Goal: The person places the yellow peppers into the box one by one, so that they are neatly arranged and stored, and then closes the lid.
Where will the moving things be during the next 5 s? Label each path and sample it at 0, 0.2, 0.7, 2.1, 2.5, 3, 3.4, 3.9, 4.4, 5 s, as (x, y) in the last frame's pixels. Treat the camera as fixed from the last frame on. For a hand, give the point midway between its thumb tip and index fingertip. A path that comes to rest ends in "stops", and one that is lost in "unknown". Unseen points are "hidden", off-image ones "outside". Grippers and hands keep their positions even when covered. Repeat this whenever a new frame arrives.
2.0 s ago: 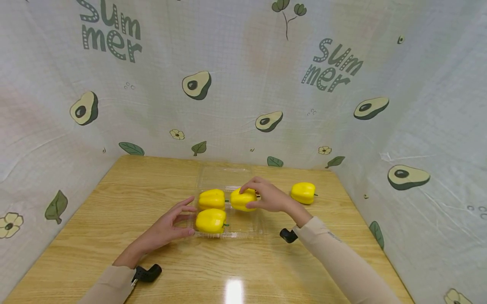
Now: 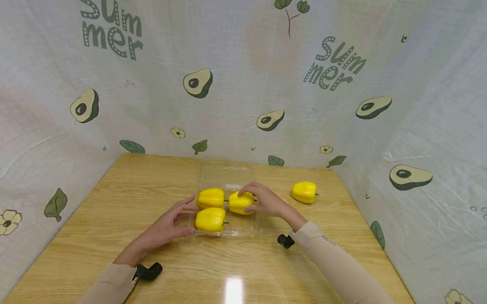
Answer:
right hand: (242, 206) (241, 206) (241, 208) (243, 206) (242, 207) (242, 206) (244, 205) (250, 201) (267, 196) (290, 192)

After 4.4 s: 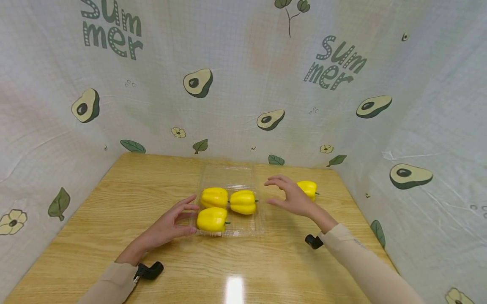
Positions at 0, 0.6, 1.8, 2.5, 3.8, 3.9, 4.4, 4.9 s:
yellow bell pepper: (306, 190) (306, 190) (304, 192) (304, 192) (286, 192) (283, 192) (267, 197) (255, 207)
right hand: (268, 195) (290, 191) (307, 193) (306, 193) (288, 195) (285, 196) (269, 203) (257, 213)

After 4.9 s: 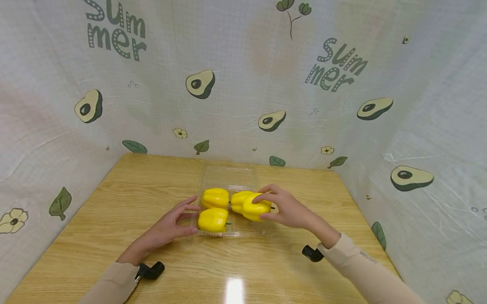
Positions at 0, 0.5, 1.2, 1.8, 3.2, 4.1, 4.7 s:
yellow bell pepper: (256, 207) (247, 215) (245, 218) (245, 219) stops
right hand: (258, 213) (249, 221) (246, 225) stops

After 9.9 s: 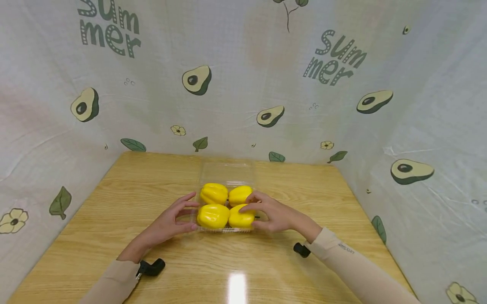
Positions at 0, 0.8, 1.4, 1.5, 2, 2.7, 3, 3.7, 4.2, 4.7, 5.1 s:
left hand: (197, 219) (197, 218) (189, 200) (187, 194) (190, 188) (197, 209) (197, 212) stops
right hand: (246, 221) (247, 221) (253, 207) (254, 202) (256, 182) (256, 167) (256, 167) (255, 169) (254, 171) (257, 166) (259, 161)

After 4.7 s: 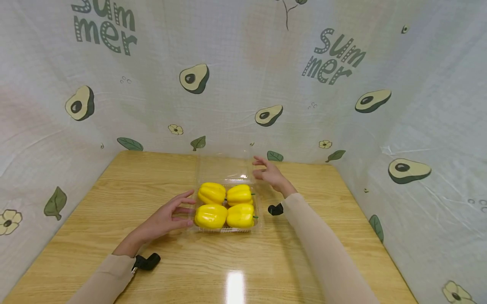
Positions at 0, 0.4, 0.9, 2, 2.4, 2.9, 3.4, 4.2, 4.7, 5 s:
right hand: (255, 166) (258, 161) (259, 160) (266, 166) (268, 168) (270, 175) (270, 183) (267, 202) (265, 209) (264, 213)

